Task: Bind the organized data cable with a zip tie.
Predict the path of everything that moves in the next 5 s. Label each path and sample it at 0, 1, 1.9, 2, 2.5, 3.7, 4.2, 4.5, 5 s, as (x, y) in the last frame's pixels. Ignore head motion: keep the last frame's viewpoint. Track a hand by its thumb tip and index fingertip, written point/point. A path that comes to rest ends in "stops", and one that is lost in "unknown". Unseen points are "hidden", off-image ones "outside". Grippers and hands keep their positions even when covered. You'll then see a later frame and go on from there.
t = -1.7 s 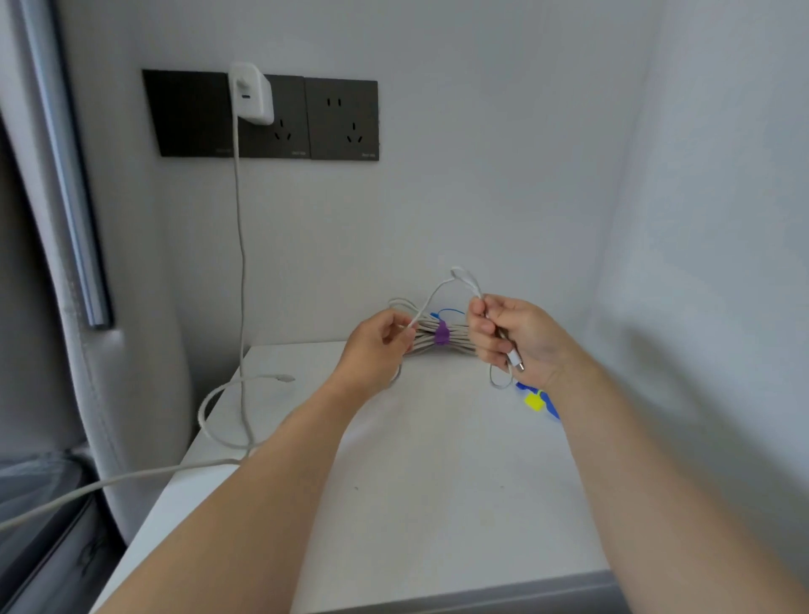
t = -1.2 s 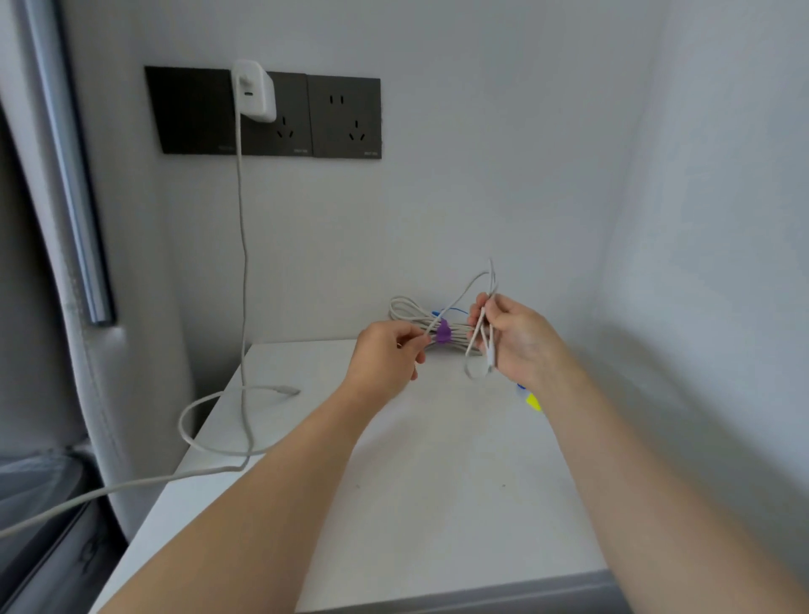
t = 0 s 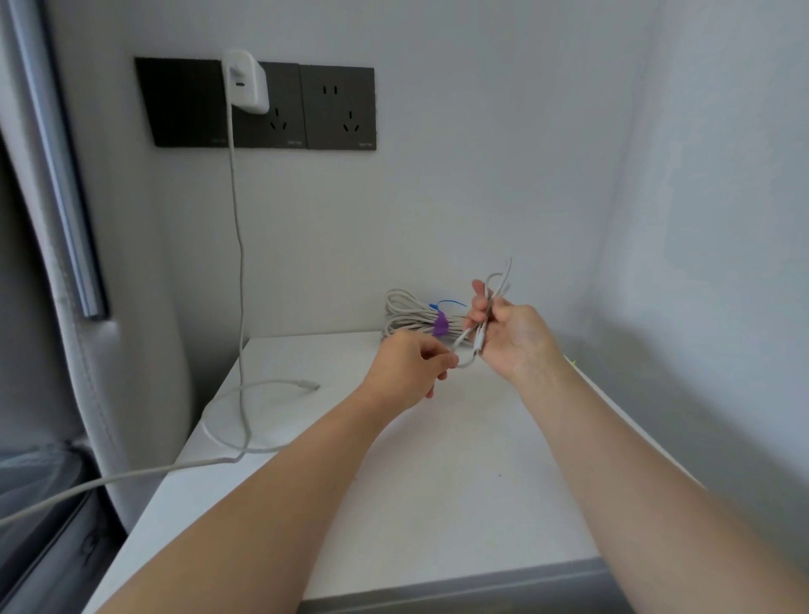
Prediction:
white data cable: (485, 317) (521, 304) (501, 327) (490, 333) (463, 351) (455, 359) (459, 351) (460, 352) (462, 362)
left hand: (452, 353)/(452, 369) (442, 332)/(418, 349) (381, 311)/(379, 316) (389, 312)/(388, 316) (405, 316)/(404, 314) (424, 317)/(426, 320) (413, 307)/(417, 315) (415, 309)/(418, 317) (424, 323)/(421, 331)
right hand: (489, 301)/(470, 286) (517, 296)/(518, 286) (497, 310)/(486, 313) (483, 316)/(475, 325) (454, 334)/(447, 343) (439, 349)/(434, 367) (448, 340)/(447, 353) (448, 341)/(444, 355) (448, 351)/(442, 364)

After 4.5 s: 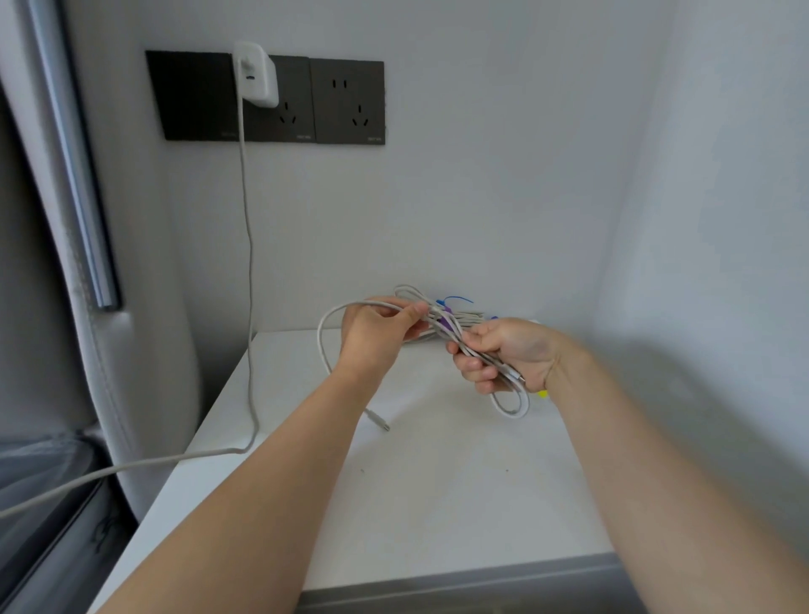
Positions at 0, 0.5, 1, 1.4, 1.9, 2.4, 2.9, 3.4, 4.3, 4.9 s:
white data cable: (468, 348) (470, 358) (472, 363) (469, 361) (468, 353) (493, 332) (514, 312) (486, 315) stops
left hand: (423, 304)/(427, 312) (432, 318)/(429, 326) (428, 325)/(441, 326) (425, 325)/(433, 318) (419, 304)/(427, 311) (400, 314)/(388, 292) (402, 311)/(395, 323) (428, 327)/(439, 343) (457, 356)/(465, 341) (455, 356)/(467, 359)
right hand: (456, 337)/(452, 350) (456, 347)/(450, 359) (454, 353)/(447, 366) (452, 348)/(447, 363) (450, 341)/(453, 352) (480, 317)/(477, 321) (509, 297)/(509, 292) (483, 300)/(475, 300) (484, 289)/(475, 277) (483, 300)/(475, 288)

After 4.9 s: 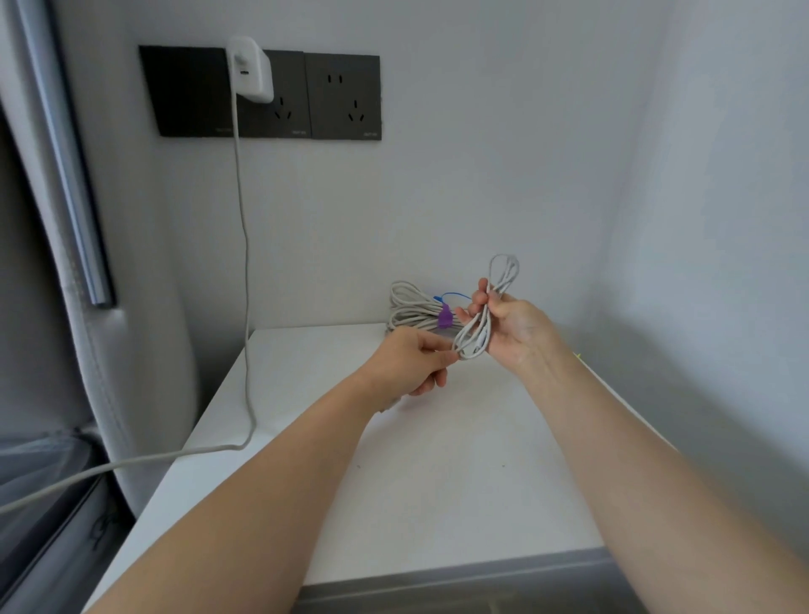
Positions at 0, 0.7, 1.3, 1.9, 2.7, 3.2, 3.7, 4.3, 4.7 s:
white data cable: (487, 310) (482, 334) (462, 358) (459, 356) (463, 352) (473, 352) (458, 335) (476, 333) (455, 319)
left hand: (452, 352)/(464, 355) (425, 351)/(430, 345) (427, 332)/(431, 311) (421, 333)/(427, 323) (442, 350)/(452, 342) (456, 362)/(455, 376) (439, 342)/(443, 363) (469, 342)/(475, 364) (445, 327)/(448, 350)
right hand: (481, 296)/(472, 284) (470, 322)/(462, 332) (449, 351)/(442, 365) (431, 365)/(437, 373) (461, 364)/(473, 371) (472, 366)/(484, 376) (471, 339)/(457, 324) (488, 316)/(481, 313) (563, 278)/(545, 287)

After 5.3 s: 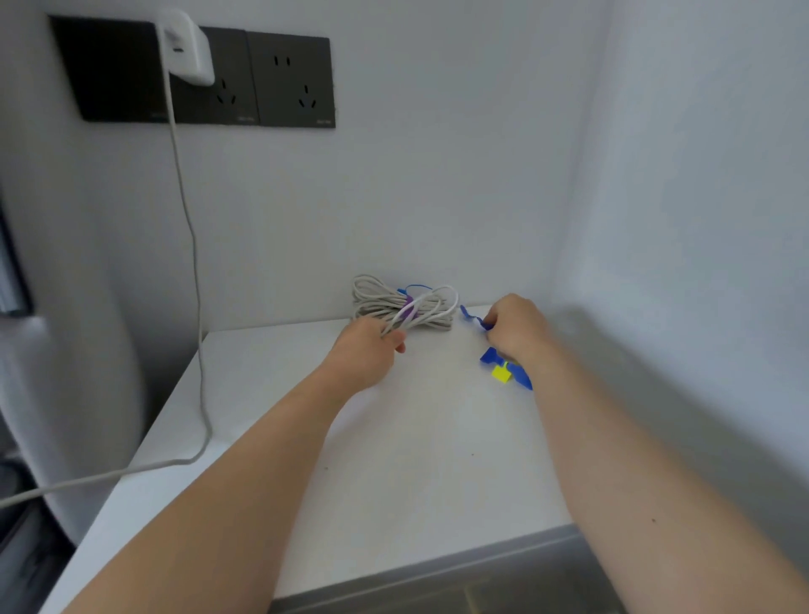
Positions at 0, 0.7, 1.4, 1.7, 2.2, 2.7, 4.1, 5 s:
white data cable: (410, 315) (389, 294) (406, 301) (409, 302) (409, 311) (429, 307) (418, 314) (404, 303)
plain blue strap: (477, 319) (449, 276) (414, 304) (400, 297) (398, 308) (407, 310) (407, 310) (386, 316)
left hand: (397, 328)/(401, 351) (382, 311)/(391, 328) (396, 310)/(401, 331) (396, 312)/(400, 335) (394, 323)/(395, 345) (414, 311)/(409, 341) (414, 315)/(413, 331) (389, 311)/(398, 323)
right hand: (504, 340)/(488, 338) (464, 289)/(467, 286) (415, 310)/(414, 310) (417, 317)/(405, 305) (397, 297)/(401, 308) (406, 307)/(411, 311) (411, 309)/(418, 312) (419, 333)/(420, 296)

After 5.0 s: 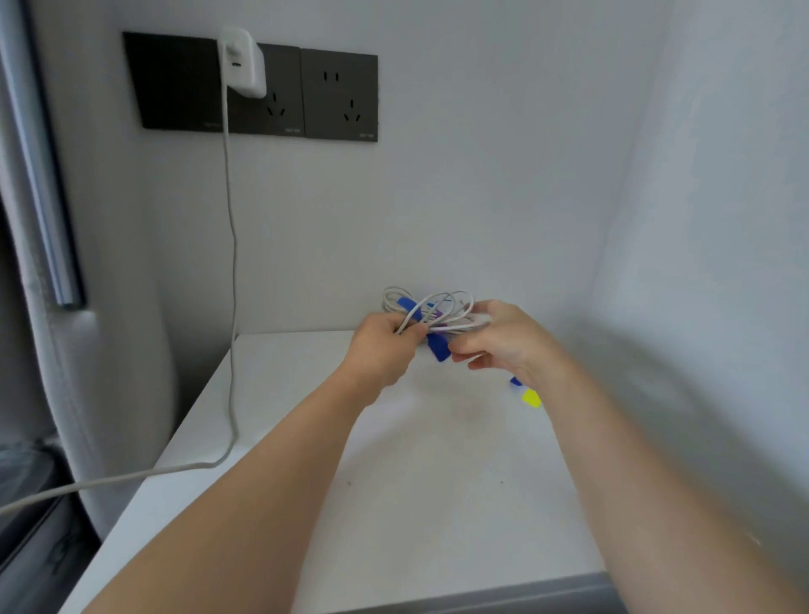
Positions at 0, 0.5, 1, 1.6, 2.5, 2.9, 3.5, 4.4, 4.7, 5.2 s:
white data cable: (435, 318) (439, 332) (438, 350) (435, 337) (426, 327) (424, 314) (408, 306) (414, 323) (417, 327) (421, 331)
plain blue strap: (429, 332) (439, 356) (452, 367) (421, 347) (414, 338) (419, 325) (392, 311) (394, 327) stops
blue strap with yellow zip tie: (528, 394) (528, 394) (528, 394) (528, 394) (505, 352) (486, 343) (468, 349) (443, 348) (448, 346) (448, 334)
left hand: (419, 324)/(428, 338) (424, 344)/(425, 348) (433, 339)/(437, 349) (416, 338)/(404, 343) (408, 329)/(398, 336) (409, 316)/(394, 325) (396, 310)/(382, 329) (395, 323)/(393, 345) stops
right hand: (448, 349)/(451, 311) (445, 343)/(431, 315) (456, 351)/(447, 338) (487, 338)/(536, 352) (483, 334)/(471, 342) (439, 331)/(447, 332) (443, 299)/(436, 333) (456, 337)/(431, 320) (463, 332)/(442, 323) (463, 325)/(467, 321)

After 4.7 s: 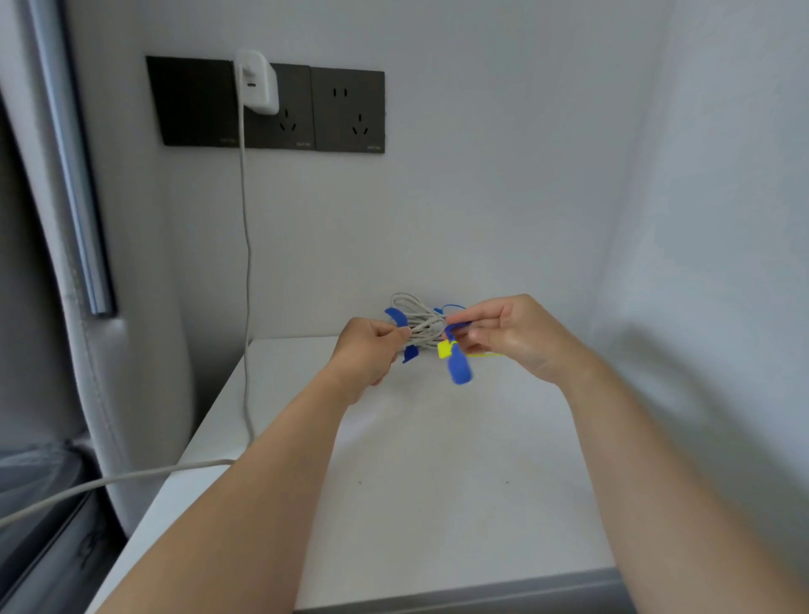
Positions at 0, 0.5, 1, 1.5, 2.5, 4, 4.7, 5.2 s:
white data cable: (425, 332) (429, 336) (448, 367) (468, 379) (475, 379) (423, 321) (426, 319) (431, 328)
plain blue strap: (404, 333) (403, 332) (437, 341) (445, 343) (445, 364) hidden hidden hidden
blue strap with yellow zip tie: (454, 351) (454, 338) (456, 373) (455, 380) (461, 377) (417, 319) (422, 316) (434, 322)
left hand: (403, 329)/(404, 347) (405, 330)/(403, 352) (432, 353)/(411, 370) (443, 365)/(419, 377) (449, 361)/(426, 384) (408, 322)/(403, 324) (417, 318)/(405, 326) (419, 326)/(434, 338)
right hand: (470, 337)/(448, 328) (469, 330)/(472, 326) (464, 344)/(456, 341) (455, 346)/(457, 340) (452, 344)/(447, 337) (430, 334)/(435, 336) (432, 335)/(439, 331) (437, 335)/(438, 337)

